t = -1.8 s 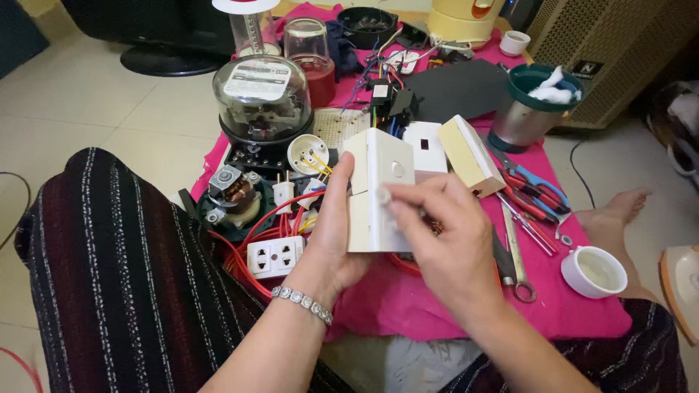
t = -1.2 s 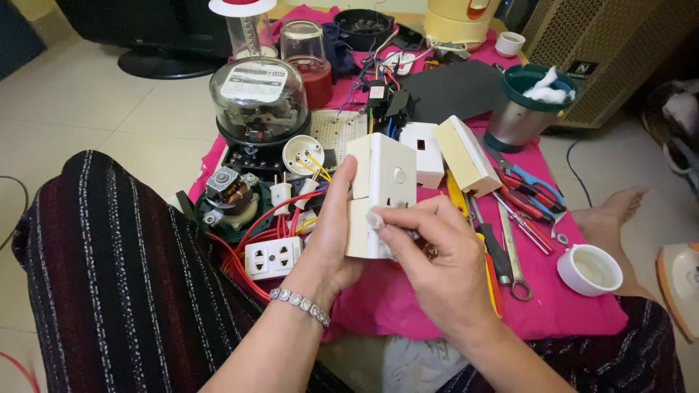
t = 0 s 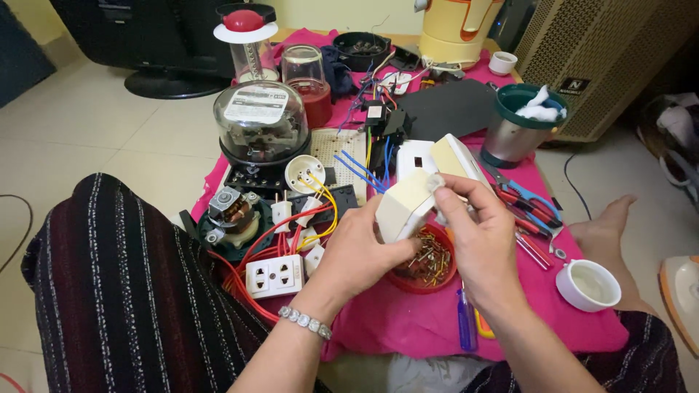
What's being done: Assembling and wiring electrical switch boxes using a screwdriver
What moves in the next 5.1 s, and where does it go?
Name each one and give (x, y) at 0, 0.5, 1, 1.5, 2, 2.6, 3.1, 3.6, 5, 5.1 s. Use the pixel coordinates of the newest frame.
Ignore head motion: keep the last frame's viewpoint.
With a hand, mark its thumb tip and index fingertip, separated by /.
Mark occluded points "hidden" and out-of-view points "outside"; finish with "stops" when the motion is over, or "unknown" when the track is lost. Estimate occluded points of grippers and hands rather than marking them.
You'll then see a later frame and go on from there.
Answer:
small dirty cotton wad: (435, 183) (433, 182) (439, 187) (405, 202) (396, 203) (403, 192) (449, 200) (444, 176) (436, 173) (433, 173)
left hand: (418, 250)/(399, 221) (425, 231)/(395, 192) (428, 234)/(404, 181) (422, 232)/(401, 190) (428, 235)/(414, 190) (428, 239)/(409, 194) (433, 243)/(408, 192) (427, 239)/(411, 194) (442, 237)/(410, 193) (438, 241)/(409, 196)
right hand: (436, 192)/(433, 179) (434, 194)/(435, 181) (440, 201)/(441, 189) (404, 207)/(408, 204) (395, 208)/(395, 205) (403, 195)/(404, 193) (426, 188)/(426, 188) (447, 181)/(445, 183) (436, 177)/(437, 180) (433, 180)/(433, 181)

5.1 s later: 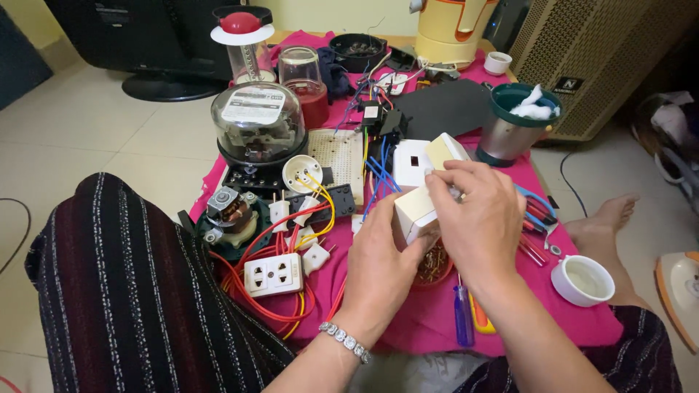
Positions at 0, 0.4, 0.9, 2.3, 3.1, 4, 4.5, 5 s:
small dirty cotton wad: (430, 174) (397, 188) (437, 200) (443, 208) (399, 193) (424, 186) (430, 201) (441, 193)
left hand: (436, 241)/(407, 196) (426, 237)/(402, 198) (428, 240)/(405, 199) (422, 240)/(405, 195) (417, 239)/(401, 195) (432, 239)/(404, 197) (427, 240)/(408, 198) (426, 240)/(403, 197)
right hand: (430, 180)/(430, 181) (402, 191)/(400, 196) (417, 186)/(414, 190) (428, 207)/(420, 192) (402, 198)/(409, 190) (421, 193)/(422, 180) (409, 197)/(409, 193) (408, 194)/(410, 190)

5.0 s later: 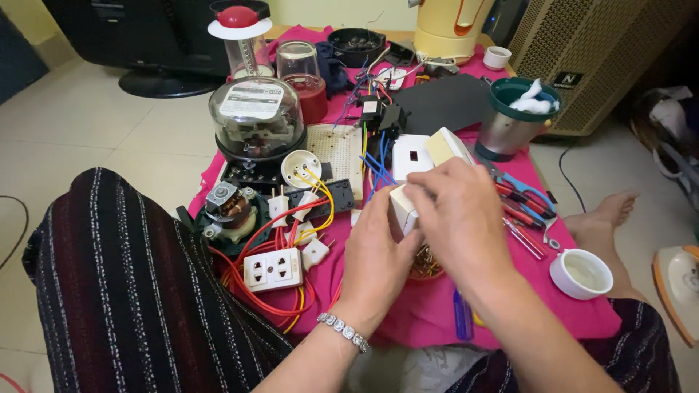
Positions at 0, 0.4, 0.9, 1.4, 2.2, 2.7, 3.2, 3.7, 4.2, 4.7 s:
cream and white switch box with blue wires: (403, 211) (412, 207) (404, 209) (400, 187) (406, 203) (406, 201) (411, 203) stops
small dirty cotton wad: (439, 187) (447, 181) hidden hidden hidden (410, 202) (429, 195) (410, 208) (408, 208) (449, 188)
right hand: (406, 187)/(408, 184) (424, 175)/(423, 170) (409, 184)/(406, 179) (384, 211)/(378, 201) (422, 203)/(414, 194) (410, 212)/(404, 200) (427, 202)/(425, 187) (417, 227)/(414, 201) (411, 220)/(406, 200) (442, 200)/(449, 180)

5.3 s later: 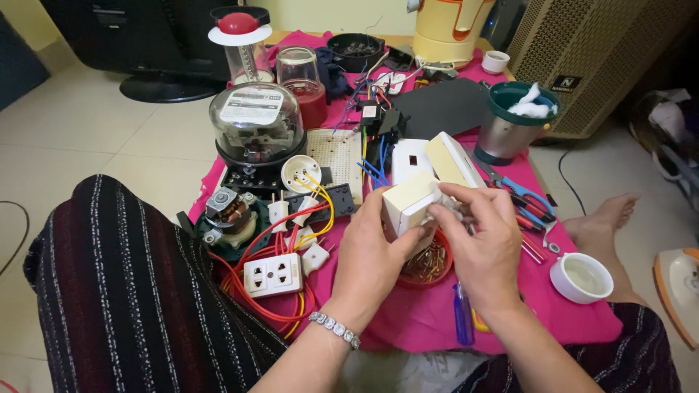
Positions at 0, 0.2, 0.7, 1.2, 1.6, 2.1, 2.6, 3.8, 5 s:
small dirty cotton wad: (441, 196) (440, 195) (430, 203) (415, 217) (424, 216) (426, 219) (431, 215) (442, 183) (415, 233)
left hand: (423, 235)/(392, 192) (422, 234)/(390, 187) (417, 234)/(396, 178) (411, 232)/(390, 177) (413, 234)/(391, 178) (417, 235)/(390, 176) (417, 236)/(390, 177) (412, 239)/(390, 176) (403, 228)/(375, 174)
right hand: (428, 210)/(439, 187) (432, 208)/(442, 185) (422, 216)/(430, 190) (406, 226)/(416, 207) (419, 222)/(432, 207) (424, 227)/(436, 217) (432, 219)/(442, 209) (439, 194)/(446, 178) (412, 245)/(418, 235)

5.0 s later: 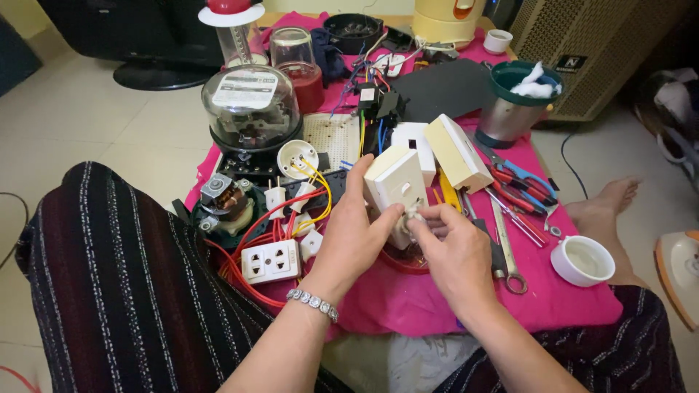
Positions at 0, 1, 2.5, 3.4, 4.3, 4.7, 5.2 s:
cream and white switch box with blue wires: (395, 192) (400, 197) (424, 193) (407, 199) (386, 205) (377, 207) (400, 206)
small dirty cotton wad: (412, 215) (422, 160) (455, 161) (462, 160) (405, 185) (371, 194) (447, 202)
left hand: (400, 210)/(371, 155) (406, 212)/(379, 159) (420, 233)/(412, 171) (408, 221)/(379, 179) (392, 231)/(378, 187) (390, 227)/(380, 190) (400, 234)/(384, 187)
right hand: (409, 227)/(416, 218) (421, 168)/(427, 153) (453, 150)/(453, 147) (470, 151)/(466, 148) (403, 188)/(403, 186) (371, 197)/(371, 190) (430, 193)/(429, 194)

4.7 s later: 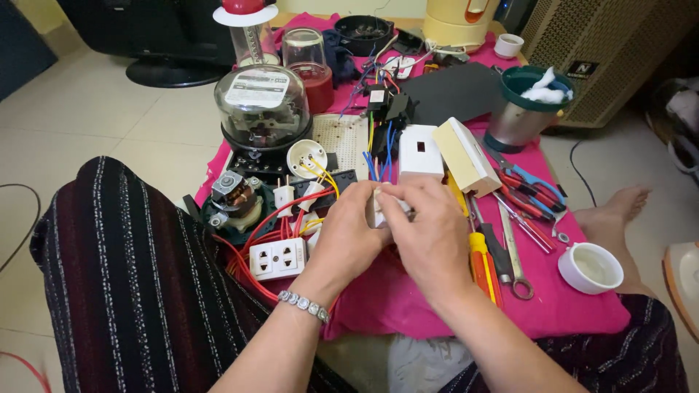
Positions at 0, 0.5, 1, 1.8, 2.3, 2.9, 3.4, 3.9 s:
cream and white switch box with blue wires: (384, 210) (408, 209) (408, 211) (393, 207) (392, 205) (404, 209) (389, 205) (397, 207)
small dirty cotton wad: (379, 196) (456, 206) (456, 210) (419, 216) (416, 212) (445, 209) (382, 193) (408, 187)
left hand: (397, 230)/(388, 192) (408, 237)/(392, 190) (404, 235)/(390, 192) (395, 233)/(394, 194) (405, 235)/(396, 193) (405, 236)/(393, 192) (403, 230)/(385, 169) (406, 235)/(383, 163)
right hand: (379, 200)/(379, 192) (439, 197)/(438, 197) (433, 204)/(435, 201) (400, 208)/(398, 213) (397, 206)/(397, 207) (424, 202)/(427, 204) (383, 192)/(382, 186) (405, 185)/(406, 184)

